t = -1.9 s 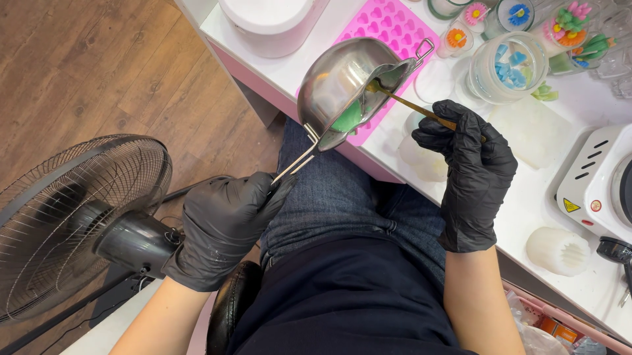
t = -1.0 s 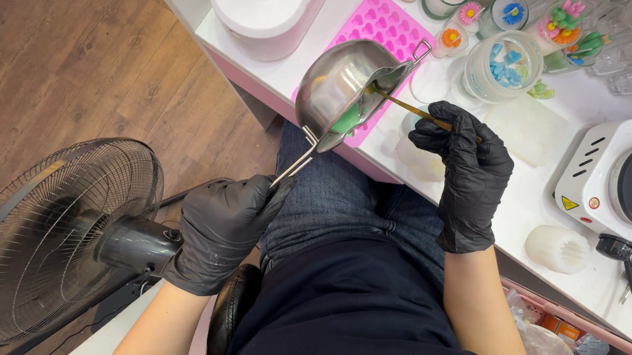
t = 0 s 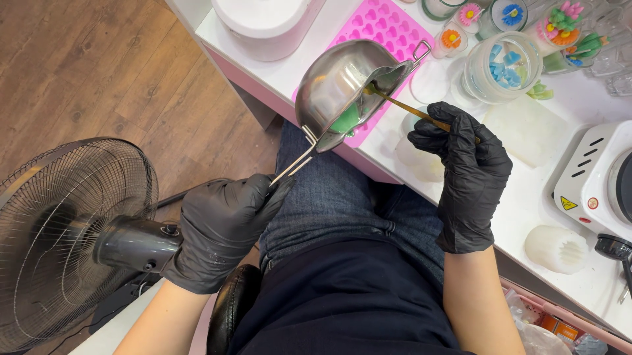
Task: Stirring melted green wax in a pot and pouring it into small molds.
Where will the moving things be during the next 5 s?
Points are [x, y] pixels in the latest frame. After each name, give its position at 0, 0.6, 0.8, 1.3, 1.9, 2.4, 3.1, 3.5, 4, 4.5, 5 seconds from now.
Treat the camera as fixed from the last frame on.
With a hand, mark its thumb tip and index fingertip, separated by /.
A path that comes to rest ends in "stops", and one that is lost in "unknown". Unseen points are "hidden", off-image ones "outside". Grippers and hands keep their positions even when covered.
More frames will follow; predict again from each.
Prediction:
stainless steel melting pot with wire handle: [348, 94] [349, 93] [349, 92] [349, 91] [349, 88] [361, 84] [365, 85] stops
long gold stirring spoon: [415, 110] [416, 109] [416, 110] [414, 111] [413, 111] [420, 110] [424, 111] [426, 111] stops
left hand: [285, 187]/[257, 198] [286, 187]/[258, 199] [285, 187]/[261, 195] [284, 190]/[263, 192] [281, 189]/[257, 195] [295, 176]/[269, 186] [298, 178]/[270, 188] [299, 176]/[273, 184] stops

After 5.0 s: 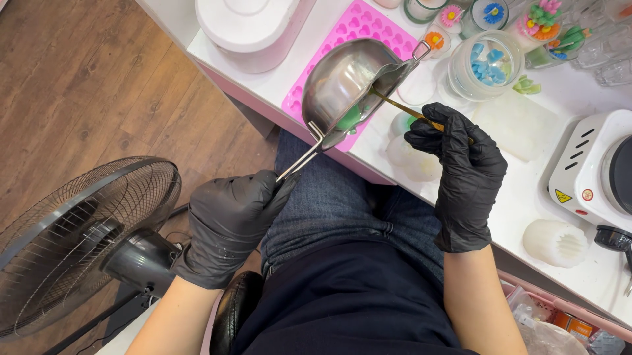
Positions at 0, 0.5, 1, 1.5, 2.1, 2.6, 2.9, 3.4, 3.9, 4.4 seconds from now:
stainless steel melting pot with wire handle: [353, 93] [351, 92] [350, 91] [350, 91] [350, 89] [349, 88] [347, 88] [337, 84] [328, 84] [333, 90]
long gold stirring spoon: [415, 113] [414, 113] [414, 113] [414, 112] [413, 111] [407, 108] [405, 107] [398, 102] [396, 103] [394, 109]
left hand: [290, 182]/[264, 195] [292, 183]/[264, 195] [291, 182]/[265, 189] [290, 182]/[266, 190] [289, 181]/[265, 188] [288, 179]/[263, 184] [286, 180]/[262, 184] [280, 181]/[258, 186] [273, 183]/[252, 187] [275, 186]/[254, 189]
right hand: [453, 124]/[438, 110] [453, 124]/[438, 110] [452, 124]/[437, 110] [451, 123]/[437, 109] [451, 123]/[437, 109] [448, 120]/[434, 107] [448, 119]/[433, 105] [439, 114]/[424, 101] [435, 116]/[421, 100] [435, 122]/[421, 107]

